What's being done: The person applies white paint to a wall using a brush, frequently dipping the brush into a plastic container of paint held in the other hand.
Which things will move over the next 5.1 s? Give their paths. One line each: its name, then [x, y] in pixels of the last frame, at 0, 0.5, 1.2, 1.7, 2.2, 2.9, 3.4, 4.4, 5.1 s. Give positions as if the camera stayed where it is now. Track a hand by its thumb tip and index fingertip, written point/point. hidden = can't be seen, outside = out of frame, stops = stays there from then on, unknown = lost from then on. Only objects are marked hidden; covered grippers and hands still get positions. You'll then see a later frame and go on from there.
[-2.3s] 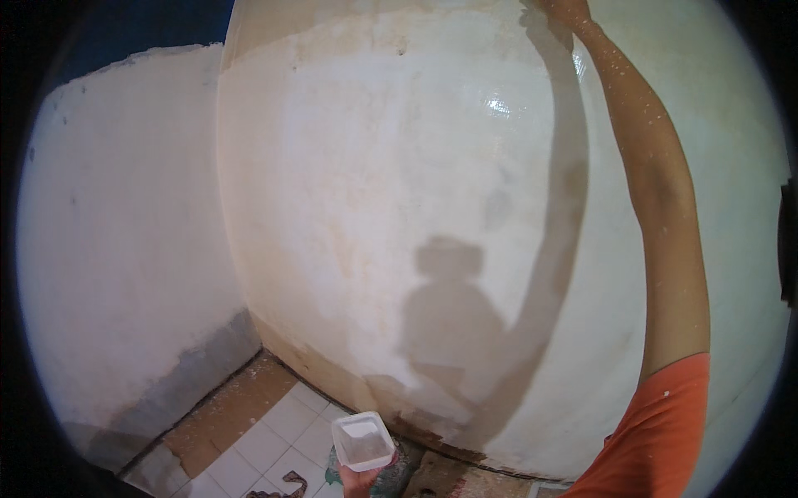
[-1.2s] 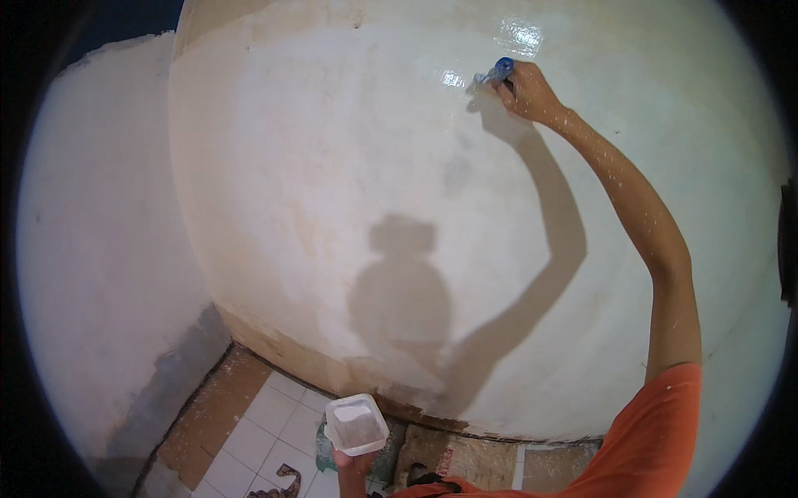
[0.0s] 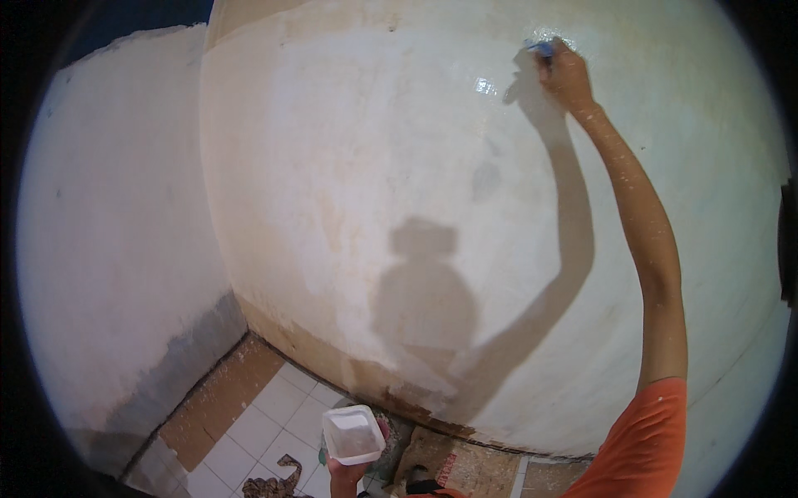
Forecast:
blue-handled paintbrush: [539, 49] [506, 63] [549, 24] [573, 18] outside [588, 35] [554, 124] [526, 452] outside
white plastic paint container: [353, 435] [366, 422] [362, 424] [359, 448] [340, 421] [390, 435] [415, 442] [443, 479] outside
left hand: [335, 437]/[356, 422] [362, 435]/[358, 413] [375, 438]/[367, 419] [345, 446]/[359, 431] [318, 421]/[335, 408] [372, 437]/[388, 425] [395, 445]/[409, 430] [423, 486]/[441, 472] outside
right hand: [537, 60]/[540, 58] [502, 73]/[519, 73] [548, 33]/[550, 31] [580, 27]/[590, 24] outside [589, 34]/[606, 43] [555, 131]/[561, 129] [534, 448]/[533, 449] outside

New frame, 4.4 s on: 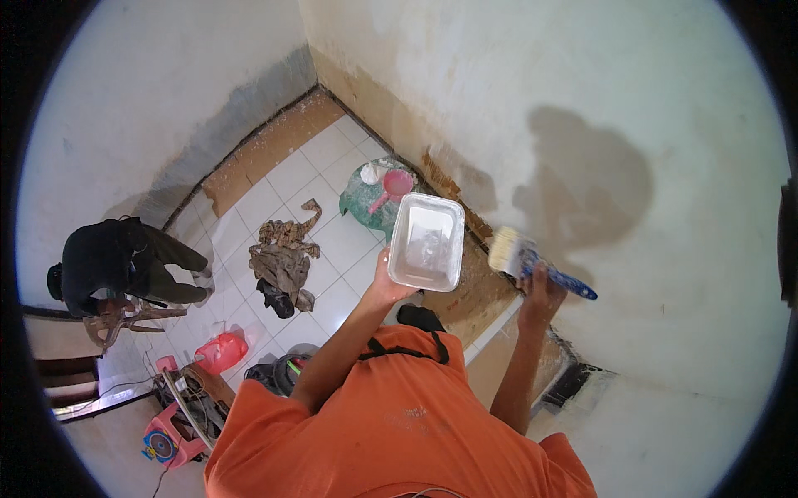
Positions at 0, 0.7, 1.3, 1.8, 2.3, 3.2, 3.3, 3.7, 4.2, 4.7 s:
blue-handled paintbrush: [530, 263] [391, 292] [403, 298] [411, 296] [430, 261] [471, 206] [472, 201] [493, 166] [495, 163] [551, 44]
white plastic paint container: [426, 242] [398, 295] [408, 296] [411, 293] [419, 259] [449, 202] [450, 197] [474, 153] [471, 163] [408, 182]
left hand: [400, 238]/[429, 232] [375, 285]/[402, 280] [389, 287]/[413, 283] [394, 287]/[416, 281] [401, 252]/[424, 248] [428, 192]/[452, 190] [429, 187]/[455, 185] [455, 144]/[479, 143] [457, 152]/[479, 150] [394, 174]/[414, 168]
right hand: [541, 264]/[539, 265] [397, 299]/[399, 290] [406, 303]/[410, 296] [408, 309]/[417, 303] [430, 271]/[433, 264] [478, 238]/[471, 226] [481, 233]/[475, 218] [511, 204]/[511, 189] [511, 190]/[509, 189] [538, 64]/[530, 63]

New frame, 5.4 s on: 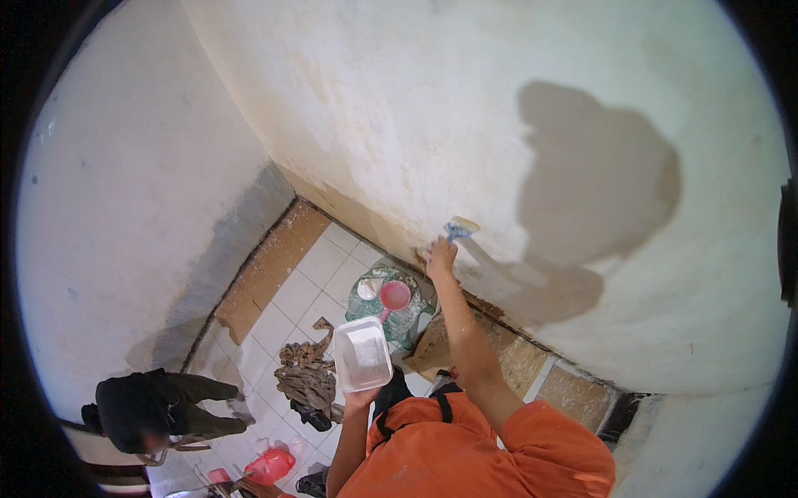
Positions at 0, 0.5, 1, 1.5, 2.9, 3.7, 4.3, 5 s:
blue-handled paintbrush: [456, 233] [450, 100] [470, 230] [476, 209] [488, 162] [446, 218] [429, 160] [412, 179]
white plastic paint container: [363, 355] [361, 355] [354, 359] [357, 359] [377, 375] [345, 371] [338, 369] [337, 366]
left hand: [342, 353]/[368, 340] [342, 355]/[368, 339] [333, 364]/[360, 347] [338, 361]/[365, 344] [356, 377]/[379, 360] [330, 373]/[354, 355] [321, 370]/[343, 352] [322, 365]/[346, 347]
right hand: [438, 236]/[441, 239] [421, 131]/[415, 134] [456, 245]/[447, 252] [458, 209]/[460, 217] [455, 177]/[454, 186] [431, 214]/[434, 215] [409, 179]/[406, 185] [400, 178]/[404, 185]

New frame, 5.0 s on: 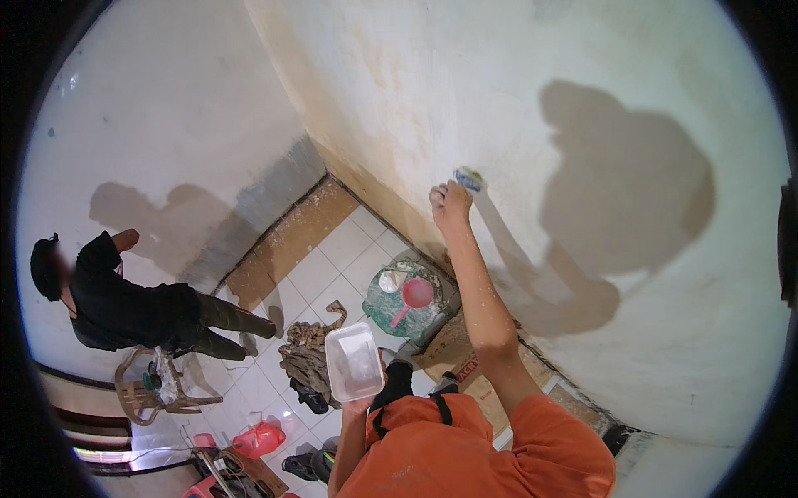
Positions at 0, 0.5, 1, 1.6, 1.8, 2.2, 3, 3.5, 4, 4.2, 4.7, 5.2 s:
blue-handled paintbrush: [466, 182] [476, 144] [449, 186] [434, 165] [435, 200] [440, 139] [470, 207] [497, 155] [501, 224] [522, 172] [540, 241] [553, 224]
white plastic paint container: [354, 362] [356, 356] [342, 358] [326, 347] [326, 344] [341, 344] [340, 356] [371, 366] [376, 387] [380, 378] [393, 370] [389, 378]
left hand: [339, 358]/[366, 344] [339, 355]/[367, 341] [327, 356]/[352, 341] [311, 344]/[339, 330] [309, 341]/[337, 327] [324, 340]/[351, 328] [324, 353]/[352, 340] [352, 364]/[380, 350] [356, 387]/[384, 371] [358, 377]/[385, 362] [366, 375]/[394, 362] [369, 376]/[395, 363]
right hand: [454, 178]/[457, 186] [453, 164]/[447, 174] [430, 185]/[433, 189] [418, 179]/[418, 182] [419, 205]/[414, 207] [420, 142]/[419, 148] [456, 206]/[458, 209] [474, 176]/[469, 185] [485, 221]/[487, 226] [494, 179]/[496, 192] [510, 251]/[504, 256] [543, 231]/[545, 237]

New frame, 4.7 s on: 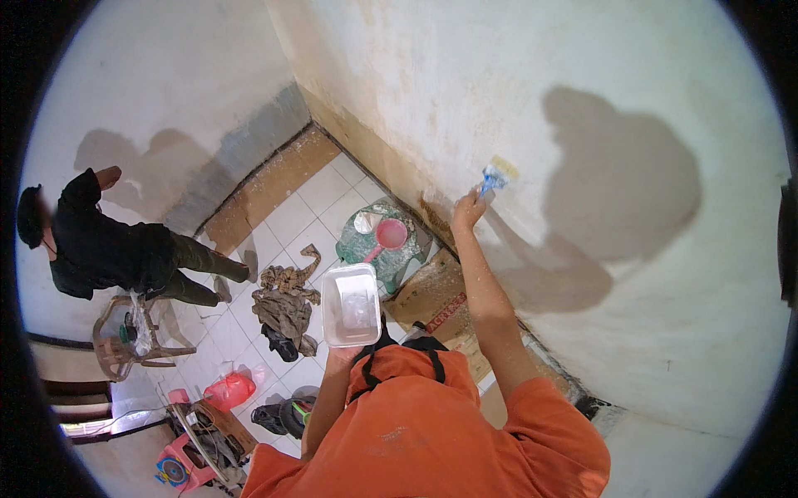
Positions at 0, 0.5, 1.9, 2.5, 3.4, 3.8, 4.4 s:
blue-handled paintbrush: [495, 179] [502, 151] [552, 170] [533, 225] [555, 249] [682, 198] [553, 273]
white plastic paint container: [350, 305] [347, 313] [371, 307] [368, 323] [361, 376] [374, 377] [417, 367]
left hand: [324, 310]/[352, 297] [327, 311]/[353, 298] [352, 304]/[379, 294] [349, 317]/[377, 306] [345, 372]/[378, 359] [355, 376]/[384, 362] [396, 365]/[425, 352]
right hand: [465, 189]/[459, 194] [493, 157]/[495, 162] [530, 185]/[522, 194] [525, 221]/[527, 226] [562, 244]/[557, 245] [659, 213]/[646, 225] [544, 272]/[541, 278]

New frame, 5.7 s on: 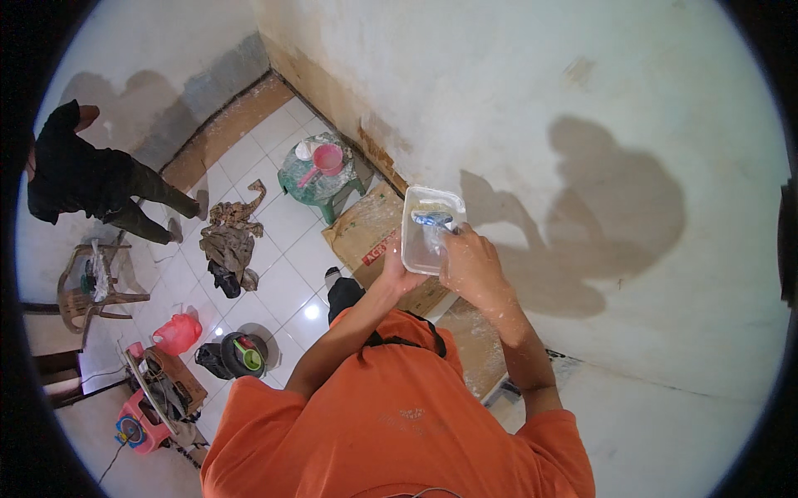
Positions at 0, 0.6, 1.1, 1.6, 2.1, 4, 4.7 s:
blue-handled paintbrush: [436, 220] [464, 207] [471, 208] [464, 214] [472, 219] [527, 160] [537, 119]
white plastic paint container: [433, 232] [447, 248] [442, 244] [445, 242] [446, 236] [411, 237] [399, 238]
left hand: [406, 226]/[434, 222] [421, 235]/[450, 236] [418, 231]/[446, 231] [419, 229]/[450, 231] [425, 225]/[449, 225] [392, 228]/[417, 225] [379, 231]/[405, 226]
right hand: [454, 253]/[454, 242] [461, 214]/[463, 213] [471, 205]/[470, 206] [463, 221]/[464, 217] [467, 226]/[469, 218] [528, 162]/[529, 149] [539, 128]/[542, 119]

